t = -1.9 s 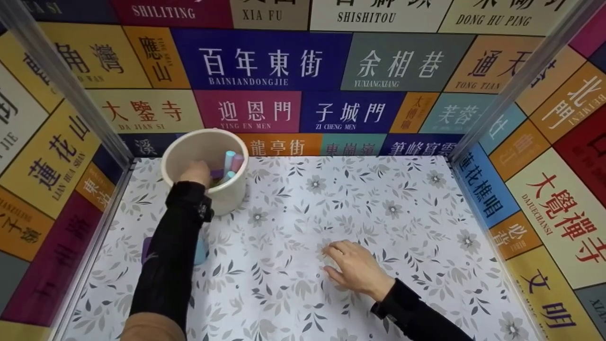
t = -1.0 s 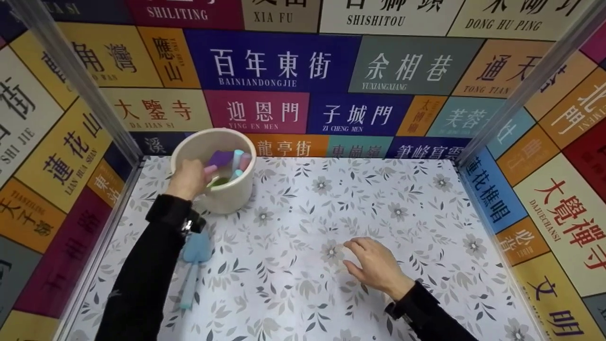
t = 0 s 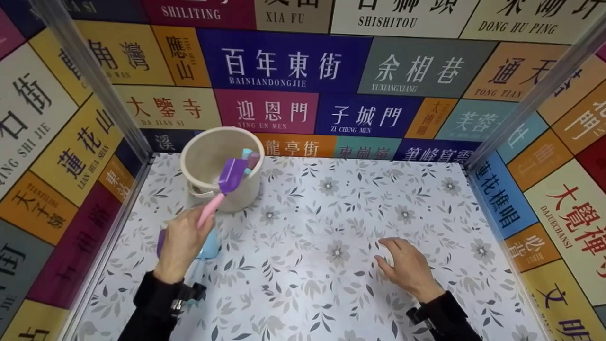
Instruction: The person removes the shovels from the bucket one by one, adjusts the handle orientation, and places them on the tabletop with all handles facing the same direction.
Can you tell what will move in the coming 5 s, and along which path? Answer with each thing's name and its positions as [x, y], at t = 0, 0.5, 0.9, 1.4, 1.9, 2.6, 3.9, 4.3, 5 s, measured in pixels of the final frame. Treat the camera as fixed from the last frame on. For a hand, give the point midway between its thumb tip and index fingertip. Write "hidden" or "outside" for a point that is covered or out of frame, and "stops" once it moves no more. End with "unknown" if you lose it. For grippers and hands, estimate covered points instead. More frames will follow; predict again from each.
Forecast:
purple shovel with pink handle: [223, 193] [251, 238] [260, 246] [289, 238] [308, 237] [313, 235] [312, 237] [312, 238] [294, 237]
left hand: [217, 210] [243, 252] [253, 261] [279, 248] [297, 247] [302, 238] [314, 237] [313, 239] [294, 240]
right hand: [384, 245] [387, 245] [377, 234] [347, 216] [335, 211] [343, 211] [340, 213] [339, 214] [356, 220]

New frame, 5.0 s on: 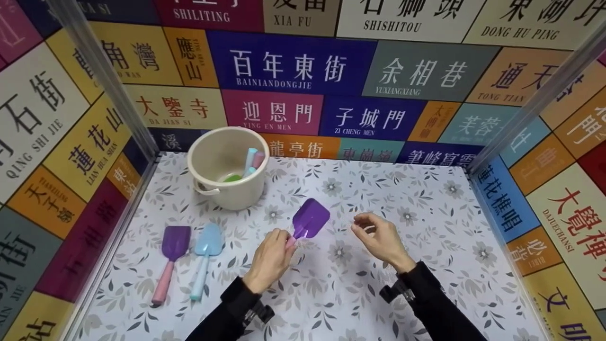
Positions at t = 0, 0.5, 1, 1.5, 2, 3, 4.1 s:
purple shovel with pink handle: [297, 235] [266, 235] [247, 240] [242, 250] [241, 253] stops
left hand: [298, 238] [270, 239] [253, 244] [250, 250] [248, 254] [248, 253] [246, 221]
right hand: [359, 219] [386, 234] [400, 244] [405, 249] stops

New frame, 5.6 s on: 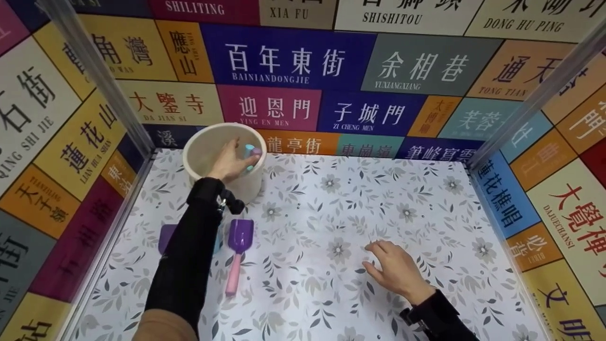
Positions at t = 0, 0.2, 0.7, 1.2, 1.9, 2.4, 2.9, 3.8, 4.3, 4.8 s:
light blue shovel: [248, 152] [248, 152] [249, 153] [248, 153] [244, 156] [240, 153] [233, 151] [229, 165] [232, 181] [255, 192]
left hand: [253, 143] [253, 143] [255, 144] [259, 149] [256, 155] [252, 150] [245, 144] [236, 163] [242, 185] [268, 203]
right hand: [371, 251] [369, 252] [366, 255] [365, 255] [366, 257] [370, 256] [373, 255] [378, 252] [381, 248] [381, 236]

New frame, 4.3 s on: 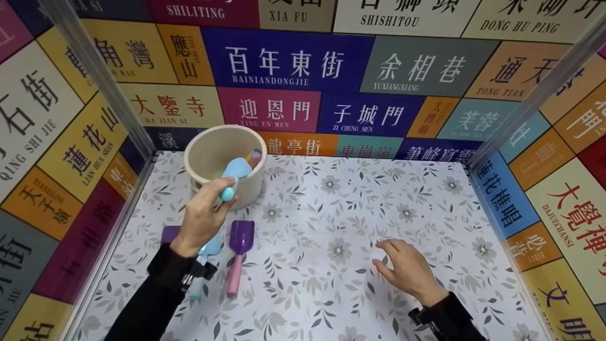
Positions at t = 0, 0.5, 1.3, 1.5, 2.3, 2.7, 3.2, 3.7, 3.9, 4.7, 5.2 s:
light blue shovel: [233, 181] [256, 191] [321, 223] [334, 231] [341, 234] [343, 231] [344, 234] [333, 235] [330, 236] [329, 239] [305, 234]
left hand: [243, 186] [269, 203] [333, 245] [345, 256] [352, 261] [341, 247] [326, 228] [334, 237] [335, 242] [334, 247] [311, 241]
right hand: [381, 248] [381, 235] [356, 206] [351, 201] [353, 202] [364, 200] [367, 202] [356, 204] [353, 204] [350, 206] [362, 223]

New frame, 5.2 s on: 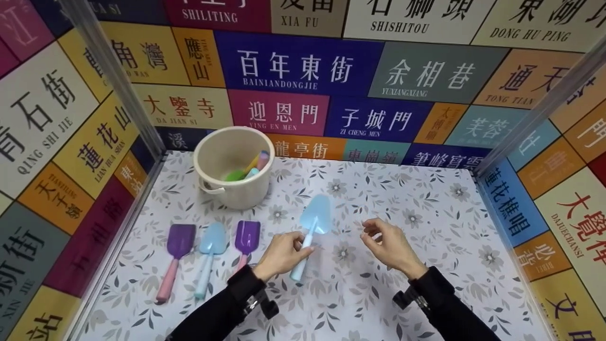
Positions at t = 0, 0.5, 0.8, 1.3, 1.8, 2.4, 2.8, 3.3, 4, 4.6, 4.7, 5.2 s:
light blue shovel: [311, 236] [284, 238] [281, 248] [278, 252] stops
left hand: [316, 243] [292, 246] [289, 255] [285, 259] [286, 258] [286, 259] [285, 259] [284, 252] [267, 186] [259, 160] [257, 159] [258, 169]
right hand: [368, 226] [389, 239] [395, 242] [395, 248] [395, 251] [395, 251] [394, 251] [394, 251] [392, 251] [383, 255] stops

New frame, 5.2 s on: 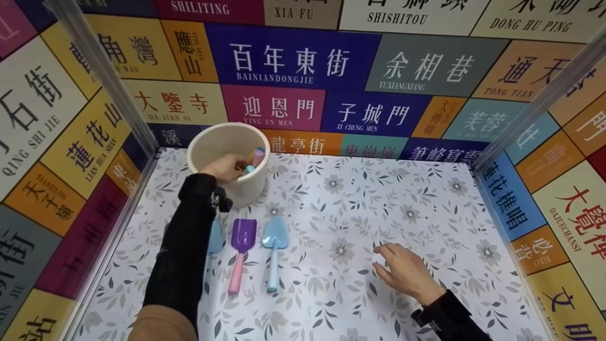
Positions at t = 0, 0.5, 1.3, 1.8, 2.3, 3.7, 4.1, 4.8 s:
light blue shovel: [249, 170] [251, 170] [242, 166] [234, 165] [229, 161] [290, 187] [322, 213] [345, 235]
left hand: [253, 166] [255, 168] [249, 160] [239, 151] [229, 143] [300, 197] [328, 226] [353, 260]
right hand: [380, 252] [378, 252] [380, 253] [382, 254] [383, 253] [379, 227] [366, 207] [354, 203]

